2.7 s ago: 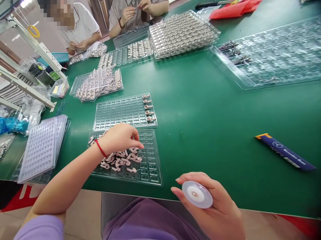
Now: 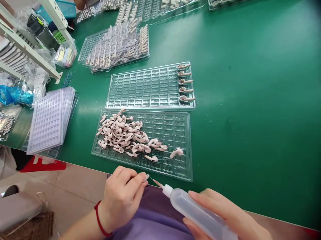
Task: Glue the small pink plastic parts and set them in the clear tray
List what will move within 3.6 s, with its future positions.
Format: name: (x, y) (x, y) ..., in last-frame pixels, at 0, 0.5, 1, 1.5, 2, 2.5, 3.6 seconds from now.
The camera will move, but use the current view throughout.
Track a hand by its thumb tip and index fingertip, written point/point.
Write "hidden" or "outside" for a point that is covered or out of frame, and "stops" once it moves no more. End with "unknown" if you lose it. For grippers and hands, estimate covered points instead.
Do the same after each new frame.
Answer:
translucent glue bottle: (198, 213) (188, 214) (178, 215) (168, 216) (166, 214) (171, 218) (249, 218)
small pink plastic part: (146, 177) (147, 177) (151, 193) (152, 190) (152, 189) (153, 192) (175, 159)
left hand: (141, 179)/(146, 176) (141, 179)/(146, 176) (147, 193)/(153, 189) (157, 192)/(158, 199) (158, 191)/(157, 198) (159, 194)/(159, 199) (185, 168)/(176, 164)

